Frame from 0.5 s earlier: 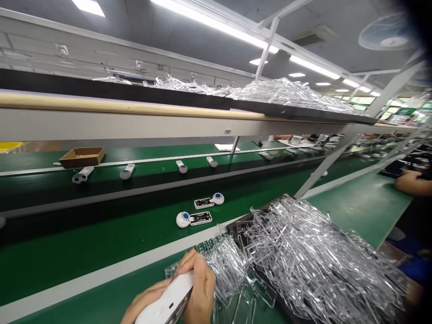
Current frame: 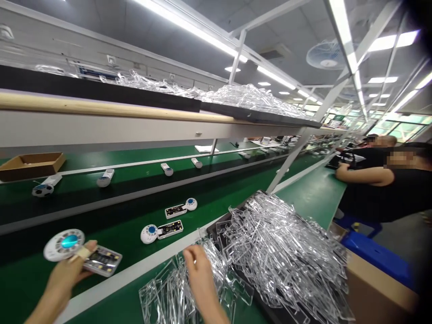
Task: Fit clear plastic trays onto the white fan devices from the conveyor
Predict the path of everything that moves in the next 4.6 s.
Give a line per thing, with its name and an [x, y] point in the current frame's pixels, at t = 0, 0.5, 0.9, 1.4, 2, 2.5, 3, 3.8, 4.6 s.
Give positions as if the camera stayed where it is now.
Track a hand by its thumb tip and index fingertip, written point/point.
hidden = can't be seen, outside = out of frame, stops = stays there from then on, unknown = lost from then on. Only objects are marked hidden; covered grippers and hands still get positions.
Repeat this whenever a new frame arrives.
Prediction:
white handheld fan: [81, 253] [26, 276] outside hidden hidden hidden hidden hidden hidden
white handheld fan: [162, 231] [162, 231] [152, 224] [124, 274] [66, 308] [60, 318] outside outside outside
white handheld fan: [181, 208] [181, 208] [181, 208] [181, 208] [181, 208] [181, 208] [181, 208] [181, 208] [49, 256]
clear plastic tray: hidden hidden hidden [213, 235] [119, 290] [111, 305] [122, 310] [23, 308] outside
left hand: [95, 245]/[92, 249] [138, 234]/[130, 243] [143, 225]/[129, 223] [126, 240]/[128, 236] [106, 259]/[107, 253] [91, 268]/[98, 257] [115, 299]/[108, 274] [42, 246]/[10, 245] [89, 224]/[78, 228]
right hand: [187, 251]/[182, 259] [212, 250]/[213, 241] [214, 253]/[213, 247] [217, 230]/[213, 233] [128, 299]/[127, 264] [129, 313]/[131, 268] [150, 268]/[137, 278] [172, 300]/[155, 279] unknown

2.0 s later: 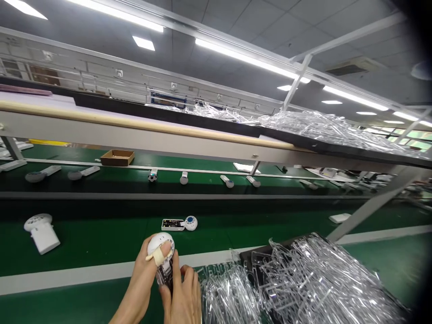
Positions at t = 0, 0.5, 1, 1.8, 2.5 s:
white handheld fan: [163, 258] [153, 264] [149, 277] [99, 212] [74, 222]
white handheld fan: [180, 224] [180, 224] [180, 224] [180, 224] [143, 230]
clear plastic tray: [166, 273] [162, 281] [171, 289] [116, 253] [78, 229]
left hand: [168, 241]/[163, 237] [158, 242]/[156, 238] [169, 276]/[161, 255] [121, 216]/[106, 209] [151, 210]/[141, 211]
right hand: [170, 285]/[172, 254] [167, 299]/[175, 258] [193, 265]/[179, 270] [201, 312]/[187, 282] unknown

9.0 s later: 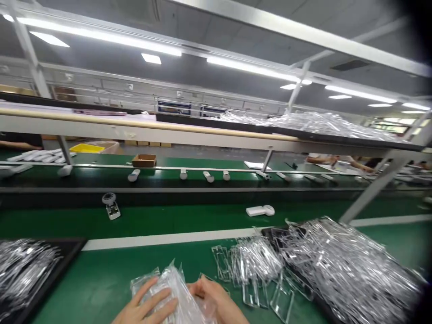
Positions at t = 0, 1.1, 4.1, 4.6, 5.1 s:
bundle of clear plastic trays: [169, 295] [187, 267] [130, 252] stops
clear plastic bag: [172, 293] [186, 270] [162, 255] [148, 263] [134, 294]
left hand: outside/[174, 317] [139, 301]/[168, 288] [125, 286]/[114, 248] unknown
right hand: [201, 278]/[192, 292] [211, 245]/[207, 243] [186, 238]/[178, 241] [166, 244]/[158, 250] [150, 273]/[144, 272]

